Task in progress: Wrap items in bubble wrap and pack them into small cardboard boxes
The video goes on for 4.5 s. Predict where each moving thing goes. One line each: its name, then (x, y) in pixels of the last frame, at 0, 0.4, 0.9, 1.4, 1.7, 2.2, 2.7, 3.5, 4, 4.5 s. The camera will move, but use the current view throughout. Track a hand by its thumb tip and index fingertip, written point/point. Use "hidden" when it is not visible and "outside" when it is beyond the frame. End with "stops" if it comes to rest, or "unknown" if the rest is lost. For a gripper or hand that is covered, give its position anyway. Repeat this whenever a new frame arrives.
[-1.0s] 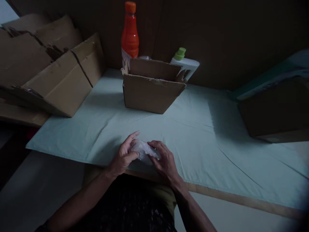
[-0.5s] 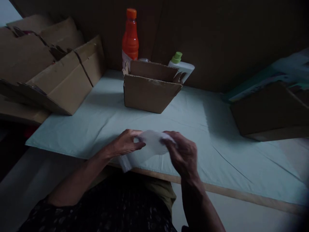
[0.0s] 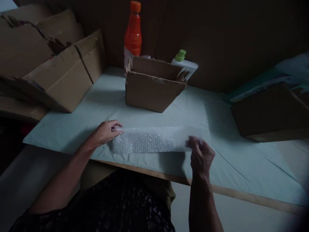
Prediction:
clear bubble wrap sheet: (152, 140) (145, 140) (138, 140) (137, 139) (138, 138) (134, 139) (143, 146) (160, 73) (156, 78) (158, 74)
left hand: (121, 132)/(122, 129) (142, 143)/(143, 138) (131, 137)/(128, 124) (129, 139)/(131, 126) (137, 149)/(140, 136) (128, 143)/(123, 127) (131, 144)/(132, 138) (141, 66)/(145, 63) (142, 73)/(142, 67) (140, 61)/(140, 60)
right hand: (191, 137)/(187, 140) (175, 142)/(174, 140) (148, 144)/(146, 138) (146, 143)/(144, 138) (148, 141)/(147, 137) (148, 137)/(152, 140) (162, 141)/(167, 140) (179, 70)/(177, 70) (175, 75)/(177, 73) (194, 67)/(188, 71)

